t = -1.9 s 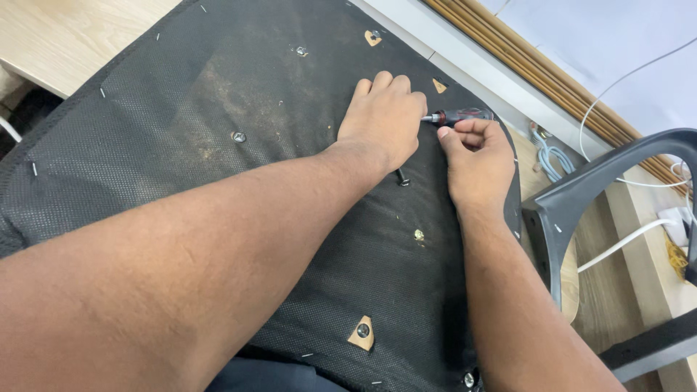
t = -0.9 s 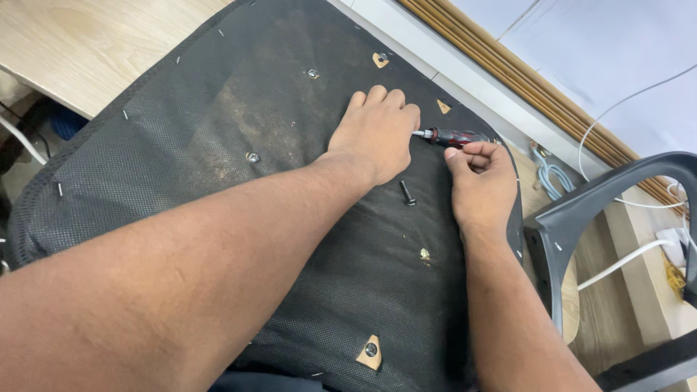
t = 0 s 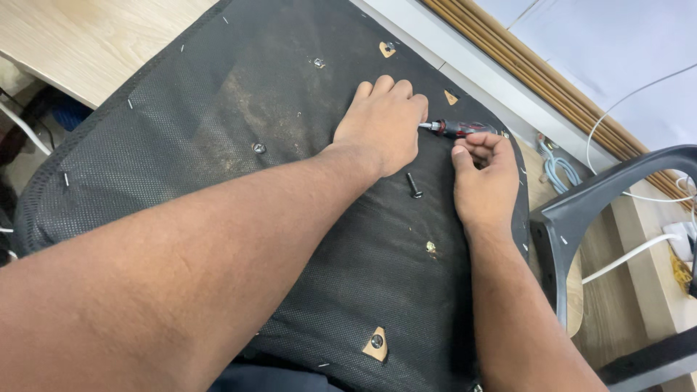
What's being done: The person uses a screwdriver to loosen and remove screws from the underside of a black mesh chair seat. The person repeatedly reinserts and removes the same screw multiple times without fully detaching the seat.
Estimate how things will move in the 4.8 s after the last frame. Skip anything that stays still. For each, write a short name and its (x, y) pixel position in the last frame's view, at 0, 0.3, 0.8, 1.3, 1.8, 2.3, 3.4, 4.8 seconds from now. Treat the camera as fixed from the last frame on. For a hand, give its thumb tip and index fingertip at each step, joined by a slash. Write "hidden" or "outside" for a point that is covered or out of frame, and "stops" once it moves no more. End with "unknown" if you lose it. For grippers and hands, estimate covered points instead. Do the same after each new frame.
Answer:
black screw: (414, 185) (414, 185) (414, 185) (414, 185) (414, 185) (414, 185) (414, 185) (458, 170)
left hand: (409, 126)/(417, 115) (412, 129)/(418, 116) (415, 128)/(417, 115) (415, 127)/(418, 115) (414, 127)/(416, 114) (414, 130)/(417, 115) (427, 157)/(436, 140) (445, 164)/(451, 138)
right hand: (461, 148)/(471, 141) (468, 158)/(477, 144) (462, 152)/(478, 140) (458, 148)/(474, 139) (466, 152)/(478, 139) (457, 149)/(473, 137) (428, 174)/(455, 148) (456, 177)/(460, 166)

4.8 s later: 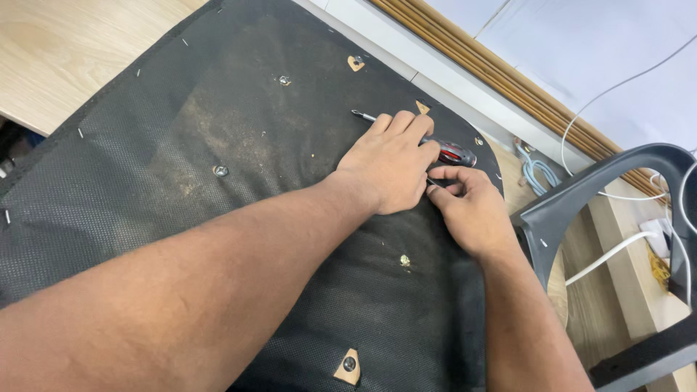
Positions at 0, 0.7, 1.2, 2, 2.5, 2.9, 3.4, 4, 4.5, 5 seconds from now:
black screw: (433, 183) (430, 153) (433, 160) (437, 155) (433, 152) (435, 153) (436, 154) (439, 155) (438, 154) (424, 154)
left hand: (422, 178)/(425, 153) (415, 173)/(417, 148) (414, 172)/(417, 150) (413, 171)/(410, 152) (411, 171)/(410, 153) (412, 171)/(411, 153) (410, 171)/(410, 154) (412, 170)/(410, 152) (412, 170)/(411, 151) (410, 167)/(409, 146)
right hand: (432, 189)/(435, 179) (433, 157)/(445, 141) (438, 159)/(448, 143) (430, 160)/(444, 150) (426, 160)/(440, 146) (432, 157)/(436, 144) (434, 155)/(439, 146) (431, 158)/(435, 149) (431, 159)/(433, 159) (427, 155)/(433, 145)

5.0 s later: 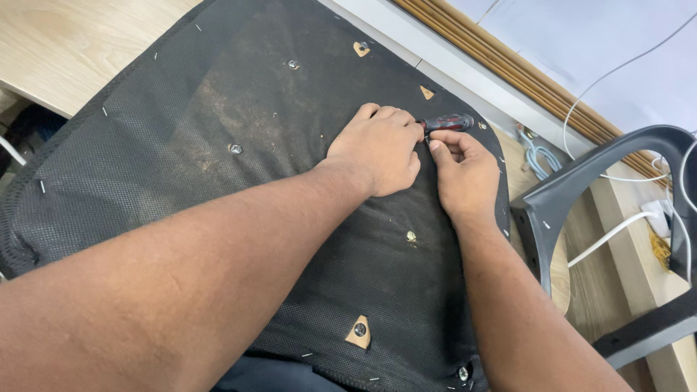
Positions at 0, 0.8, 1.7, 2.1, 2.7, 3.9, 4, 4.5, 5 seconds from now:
red and black screwdriver: (429, 126) (430, 116) (425, 55) (427, 54) (448, 56) (505, 56) (520, 54) (538, 51) (525, 56)
black screw: (429, 139) hidden hidden (442, 138) (445, 140) hidden hidden hidden (449, 128)
left hand: (414, 153)/(414, 131) (412, 143)/(399, 119) (432, 100)/(430, 105) (439, 98)/(436, 100) (455, 104)/(453, 105) (473, 103)/(470, 100) (476, 104)/(482, 93) (459, 130)/(458, 126) (452, 139)/(439, 135)
right hand: (433, 140)/(439, 130) (420, 151)/(423, 133) (459, 138)/(463, 132) (441, 142)/(457, 128) (443, 144)/(462, 130) (484, 106)/(497, 73) (501, 77)/(510, 40) (505, 60)/(526, 46) (479, 92)/(474, 87)

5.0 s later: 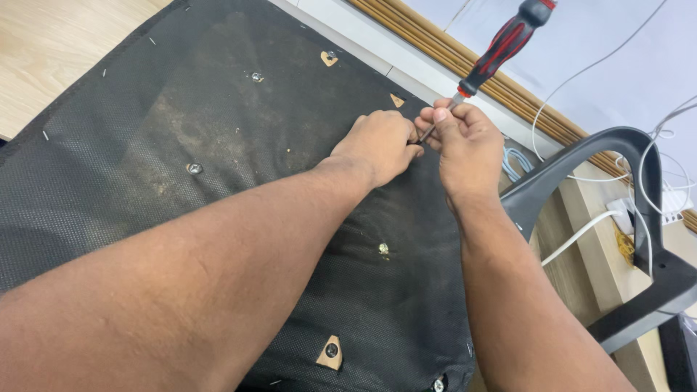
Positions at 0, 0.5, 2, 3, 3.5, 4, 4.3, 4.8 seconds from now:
red and black screwdriver: (476, 78) (477, 82) (483, 87) (486, 102) (473, 89) (488, 106) (486, 105) (472, 100)
black screw: (417, 144) (416, 145) (412, 157) (411, 155) (408, 156) (412, 154) stops
left hand: (421, 154)/(409, 150) (417, 156)/(410, 150) (400, 173)/(408, 151) (400, 178)/(403, 153) stops
right hand: (440, 111)/(436, 106) (434, 119)/(437, 107) (429, 137)/(427, 125) (434, 133)/(434, 120) (424, 136)/(424, 126) (429, 139)/(429, 132) (430, 137)/(424, 134) (426, 139)/(419, 133)

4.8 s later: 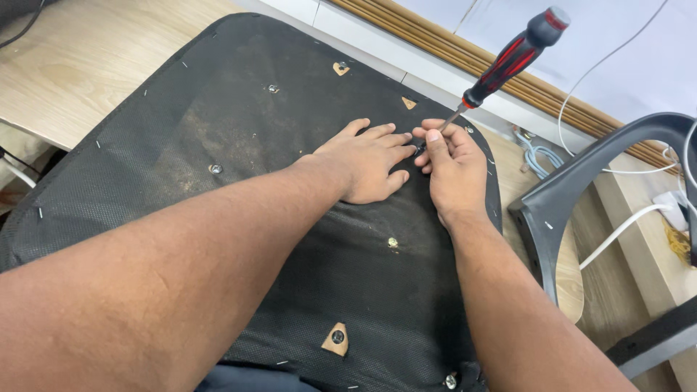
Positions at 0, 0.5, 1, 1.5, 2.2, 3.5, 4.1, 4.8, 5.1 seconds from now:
red and black screwdriver: (480, 90) (473, 74) (484, 87) (491, 93) (482, 84) (499, 109) (497, 103) (482, 88) (490, 94)
right hand: (431, 133)/(425, 127) (419, 123)/(430, 133) (432, 126)/(437, 128) (430, 129)/(434, 128) (418, 131)/(429, 129) (421, 140)/(429, 137) (442, 128)/(443, 125) (430, 130)/(427, 128) (430, 130)/(430, 132)

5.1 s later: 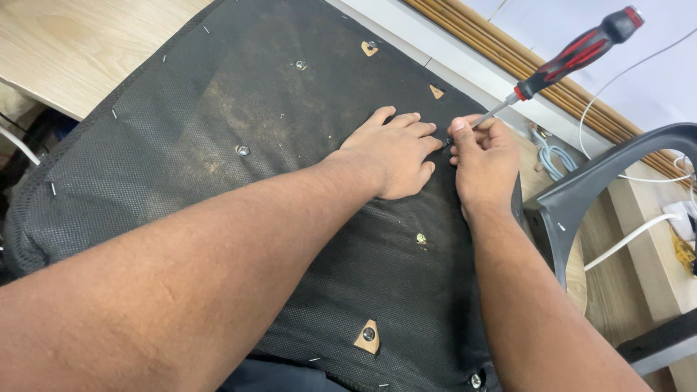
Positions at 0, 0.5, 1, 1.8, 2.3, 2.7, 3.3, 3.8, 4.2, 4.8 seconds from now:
red and black screwdriver: (533, 85) (530, 86) (520, 73) (474, 59) (537, 83) (530, 76) (522, 94) (438, 110) stops
right hand: (462, 121)/(461, 123) (459, 121)/(466, 126) (460, 121)/(453, 121) (453, 126)/(450, 122) (457, 125)/(465, 127) (463, 122)/(462, 122) (491, 133)/(480, 134) (465, 144)/(464, 125) (447, 134)/(455, 133) (452, 130)/(453, 131)

